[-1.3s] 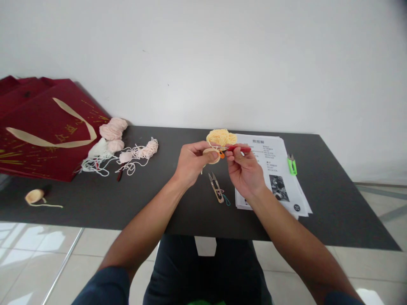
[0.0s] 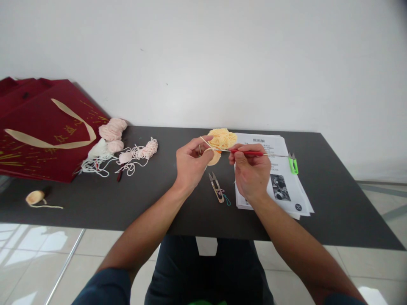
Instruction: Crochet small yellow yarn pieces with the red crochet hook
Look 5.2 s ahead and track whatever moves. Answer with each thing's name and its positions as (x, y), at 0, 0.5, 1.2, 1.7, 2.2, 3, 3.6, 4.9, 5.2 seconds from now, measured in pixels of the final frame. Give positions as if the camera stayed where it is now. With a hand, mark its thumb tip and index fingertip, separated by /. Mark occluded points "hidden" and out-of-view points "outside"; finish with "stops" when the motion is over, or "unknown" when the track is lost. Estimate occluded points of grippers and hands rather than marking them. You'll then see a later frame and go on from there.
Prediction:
red crochet hook: (249, 152) (247, 156) (235, 173) (240, 154) (248, 157) (240, 147) (237, 151) (240, 149) (241, 150)
right hand: (234, 151)/(242, 151) (233, 153)/(238, 153) (222, 165)/(220, 160) (228, 154)/(232, 150) (232, 154)/(237, 154) (234, 145)/(236, 145) (227, 152)/(231, 148) (232, 149)/(235, 148) (234, 150)/(238, 149)

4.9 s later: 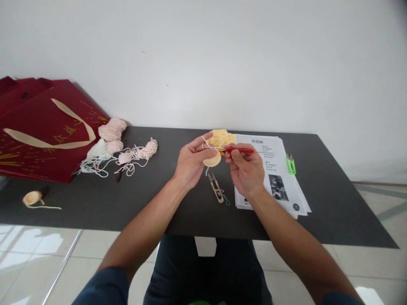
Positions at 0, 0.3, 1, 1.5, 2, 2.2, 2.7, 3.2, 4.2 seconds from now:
red crochet hook: (239, 150) (241, 150) (245, 151) (238, 148) (234, 151) (235, 151) (237, 151) (244, 151) (240, 168)
small yellow crochet piece with orange stitch marker: (212, 158) (212, 159) (203, 160) (210, 156) (212, 157) (213, 158) (214, 158) (213, 159) (212, 155)
left hand: (219, 151)/(214, 134) (219, 154)/(215, 133) (211, 157)/(217, 140) (219, 154)/(215, 147) (219, 153)/(210, 130) (220, 153)/(212, 132) (218, 154)/(212, 135) (215, 153)/(210, 134) (213, 148)/(202, 132)
right hand: (231, 150)/(234, 148) (233, 151)/(237, 150) (235, 153)/(241, 151) (237, 147)/(238, 146) (228, 149)/(230, 147) (230, 149)/(231, 148) (230, 148)/(231, 149) (234, 149)/(239, 151) (225, 163)/(226, 161)

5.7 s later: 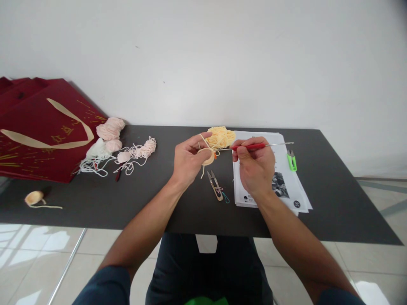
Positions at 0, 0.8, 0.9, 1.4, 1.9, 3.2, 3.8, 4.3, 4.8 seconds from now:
red crochet hook: (250, 147) (234, 147) (234, 147) (231, 168) (244, 147) (235, 147) (232, 147) (234, 147) (238, 147)
left hand: (213, 151)/(212, 134) (216, 147)/(211, 133) (217, 149)/(211, 131) (213, 143)/(209, 132) (216, 149)/(213, 134) (218, 150)/(216, 144) (215, 152)/(215, 141) (216, 151)/(213, 137) (214, 150)/(213, 138)
right hand: (237, 146)/(245, 145) (228, 145)/(231, 142) (227, 146)/(229, 144) (215, 163)/(216, 156) (235, 147)/(241, 146) (230, 145)/(231, 145) (227, 146)/(228, 145) (228, 145)/(231, 146) (231, 146)/(235, 147)

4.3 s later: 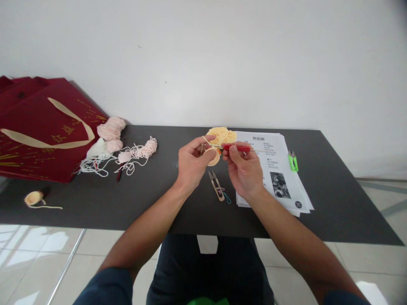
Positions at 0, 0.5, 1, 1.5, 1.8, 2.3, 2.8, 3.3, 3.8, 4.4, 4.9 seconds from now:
red crochet hook: (236, 147) (240, 148) (249, 149) (247, 155) (239, 163) (233, 165) (248, 152) (250, 149) (241, 146) (238, 148) (234, 168)
left hand: (218, 151)/(215, 137) (217, 151)/(215, 139) (214, 149)/(213, 138) (212, 148)/(210, 137) (209, 145)/(205, 137) (213, 143)/(210, 133) (215, 150)/(212, 136) (214, 152)/(216, 141) (218, 151)/(217, 144) (215, 147)/(214, 137) (217, 144)/(212, 134)
right hand: (231, 146)/(233, 146) (234, 146)/(238, 147) (238, 147)/(244, 147) (232, 151)/(237, 151) (225, 159)/(225, 156) (220, 160)/(221, 155) (232, 151)/(238, 150) (236, 148)/(243, 148) (236, 144)/(239, 146) (231, 147)/(234, 144) (220, 162)/(220, 154)

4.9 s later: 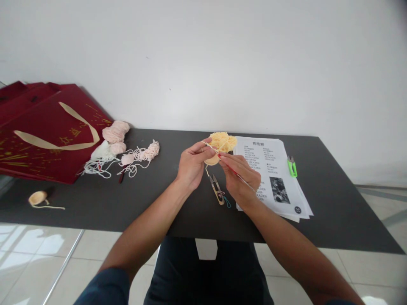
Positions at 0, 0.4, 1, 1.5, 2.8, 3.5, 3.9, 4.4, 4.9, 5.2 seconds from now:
red crochet hook: (233, 172) (237, 154) (246, 154) (242, 152) (234, 153) (234, 153) (235, 153) (245, 154) stops
small yellow crochet piece with orange stitch marker: (212, 158) (212, 159) (205, 164) (201, 164) (213, 160) stops
left hand: (217, 149)/(213, 139) (219, 153)/(217, 142) (213, 158)/(217, 147) (210, 160)/(214, 153) (219, 156)/(218, 147) (218, 156)/(214, 139) (216, 155)/(213, 139) stops
right hand: (221, 166)/(220, 159) (229, 154)/(232, 151) (235, 154)/(241, 153) (236, 154)/(240, 152) (230, 152)/(231, 150) (229, 152)/(232, 151) (230, 151)/(232, 151) (236, 152)/(243, 153) stops

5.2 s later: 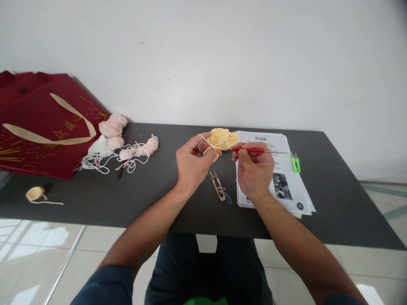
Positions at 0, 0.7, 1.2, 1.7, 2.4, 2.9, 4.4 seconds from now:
red crochet hook: (249, 150) (240, 166) (242, 155) (249, 157) (249, 147) (241, 146) (241, 148)
left hand: (215, 149)/(213, 135) (213, 144)/(207, 134) (217, 146)/(215, 131) (215, 149)/(214, 136) (218, 150)/(217, 138) (217, 148)/(215, 137) (222, 154)/(220, 148)
right hand: (240, 148)/(245, 148) (228, 161)/(225, 159) (230, 155)/(234, 150) (235, 155)/(238, 154) (240, 145)/(246, 146) (238, 143)/(240, 145) (237, 147)/(241, 148)

